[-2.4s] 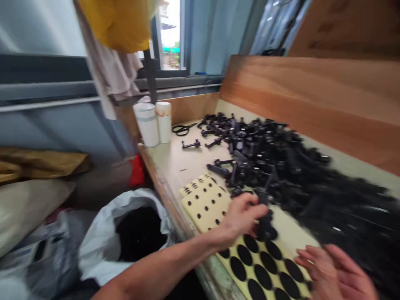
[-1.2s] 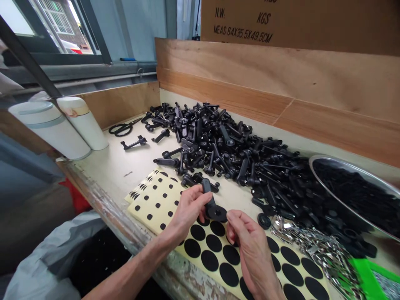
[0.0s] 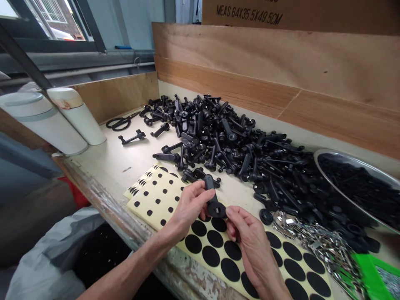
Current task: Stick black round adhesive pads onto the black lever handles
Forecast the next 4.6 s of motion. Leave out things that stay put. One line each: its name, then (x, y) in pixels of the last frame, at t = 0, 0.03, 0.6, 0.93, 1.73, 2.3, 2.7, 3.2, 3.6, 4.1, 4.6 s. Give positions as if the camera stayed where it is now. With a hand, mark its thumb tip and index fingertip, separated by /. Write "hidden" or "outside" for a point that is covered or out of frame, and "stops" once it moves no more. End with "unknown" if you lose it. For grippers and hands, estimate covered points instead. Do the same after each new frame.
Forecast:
black lever handle: (212, 196) (212, 196) (210, 194) (213, 196) (212, 195) (217, 195) (213, 191) (215, 195) (205, 203) hidden hidden
black round adhesive pad: (217, 210) (217, 210) (225, 211) (218, 211) (217, 211) (225, 210) (221, 207) (223, 212) (209, 221) hidden hidden
left hand: (216, 189)/(216, 194) (216, 189)/(216, 194) (215, 190)/(216, 194) (217, 190)/(217, 196) (217, 190)/(217, 194) (225, 203)/(222, 190) (221, 199)/(216, 190) (224, 205)/(220, 192) (216, 210)/(210, 198) (152, 247)/(163, 235) (163, 252)/(173, 244)
right hand: (227, 207)/(225, 218) (227, 207)/(225, 218) (235, 209)/(233, 223) (227, 207)/(225, 218) (225, 209)/(224, 218) (235, 216)/(229, 210) (238, 224)/(228, 203) (246, 211)/(234, 199) (219, 212)/(212, 216) (188, 239)/(185, 238) (182, 246)/(180, 249)

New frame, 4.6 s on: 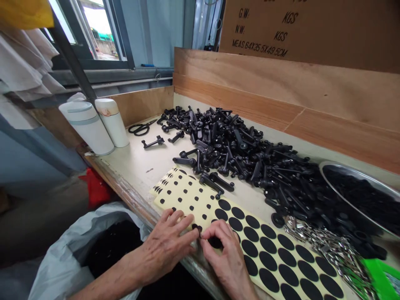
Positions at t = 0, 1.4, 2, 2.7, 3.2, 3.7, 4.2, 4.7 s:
black lever handle: (211, 184) (219, 186) (241, 206) (239, 203) stops
black round adhesive pad: (197, 230) (270, 210) (271, 199) (244, 216) stops
left hand: (189, 244)/(198, 236) (212, 181)/(216, 183) (248, 208)/(244, 204) (241, 203)/(242, 205) (240, 202)/(241, 202) (241, 203)/(242, 202) (242, 203)/(243, 202) (243, 212)/(242, 202)
right hand: (206, 239)/(205, 241) (278, 225)/(277, 221) (260, 226)/(268, 212) (255, 218)/(250, 228) (251, 216)/(248, 228) (250, 215)/(247, 227) (250, 215)/(247, 227) (257, 221)/(246, 221)

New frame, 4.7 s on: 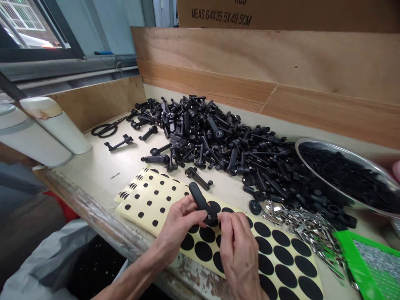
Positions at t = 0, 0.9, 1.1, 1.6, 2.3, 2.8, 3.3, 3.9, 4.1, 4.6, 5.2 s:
black lever handle: (202, 203) (197, 203) (197, 201) (192, 196) (196, 199) (198, 201) (198, 203) (190, 210) (178, 218) hidden hidden
black round adhesive pad: (211, 217) (208, 219) (209, 216) (205, 207) (209, 211) (211, 212) (210, 216) (199, 225) (184, 237) hidden hidden
left hand: (209, 211)/(211, 199) (205, 214)/(204, 205) (205, 212)/(204, 201) (200, 206)/(199, 194) (204, 210)/(203, 197) (206, 212)/(204, 199) (206, 213)/(204, 199) (201, 212)/(201, 207) (190, 220)/(190, 213) unknown
right hand: (225, 218)/(217, 219) (213, 221)/(212, 222) (215, 219)/(212, 222) (228, 222)/(233, 205) (217, 213)/(218, 219) (217, 212)/(217, 221) (213, 212)/(217, 225) (210, 212)/(206, 223) (191, 226)/(188, 230) (197, 226)/(194, 225) (198, 231)/(198, 230)

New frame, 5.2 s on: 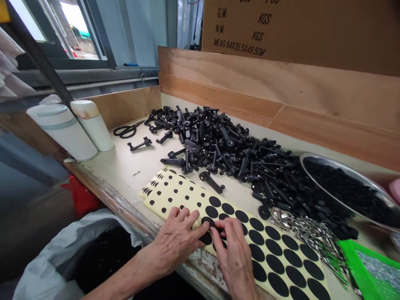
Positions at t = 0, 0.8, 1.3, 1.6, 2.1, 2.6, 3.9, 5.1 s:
black lever handle: (212, 182) (212, 182) (212, 182) (212, 182) (221, 181) (227, 192) stops
black round adhesive pad: (208, 223) (210, 226) (227, 210) (236, 208) (267, 199) (237, 201) (234, 202) (241, 202)
left hand: (202, 241)/(207, 224) (201, 239)/(202, 224) (220, 207)/(217, 214) (225, 197)/(227, 204) (229, 174)/(226, 179) (232, 181)/(228, 186) (232, 182)/(232, 188) (242, 200)/(239, 186)
right hand: (215, 227)/(214, 227) (218, 225)/(219, 237) (237, 212)/(233, 210) (246, 217)/(244, 224) (272, 208)/(267, 216) (247, 205)/(244, 214) (242, 203)/(239, 215) (248, 204)/(245, 214)

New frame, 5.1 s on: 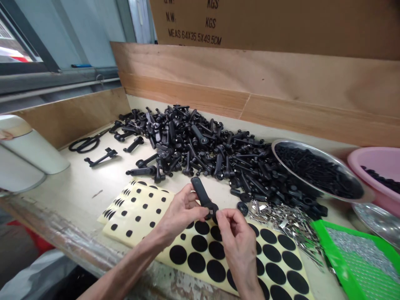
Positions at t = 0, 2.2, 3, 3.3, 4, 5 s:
black round adhesive pad: (188, 212) (188, 212) (185, 212) (183, 222) (197, 208) (201, 212)
right hand: (219, 211)/(218, 222) (207, 229)/(202, 223) (194, 213)/(194, 214) (193, 217)/(195, 222) (205, 207)/(204, 209) (210, 212)/(211, 219)

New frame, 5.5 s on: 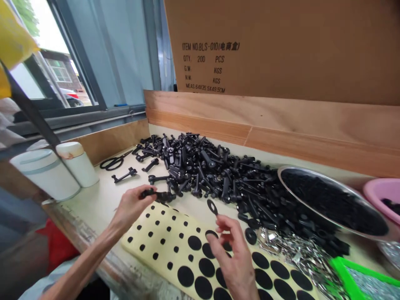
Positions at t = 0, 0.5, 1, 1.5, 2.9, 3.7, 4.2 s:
black lever handle: (157, 196) (211, 218) (205, 212) (204, 213) (205, 213) (208, 217) (202, 221)
black round adhesive pad: (212, 207) (216, 212) (219, 217) (208, 221) (208, 222) (213, 227) (208, 233)
left hand: (161, 196)/(161, 192) (214, 219)/(215, 217) (205, 207)/(206, 213) (206, 207)/(205, 212) (206, 206)/(205, 210) (213, 219)/(209, 213) (210, 223)/(209, 219)
right hand: (212, 234)/(217, 219) (212, 230)/(227, 208) (229, 221)/(229, 234) (215, 224)/(214, 238) (214, 224)/(214, 236) (222, 230)/(218, 234) (214, 225)/(209, 231)

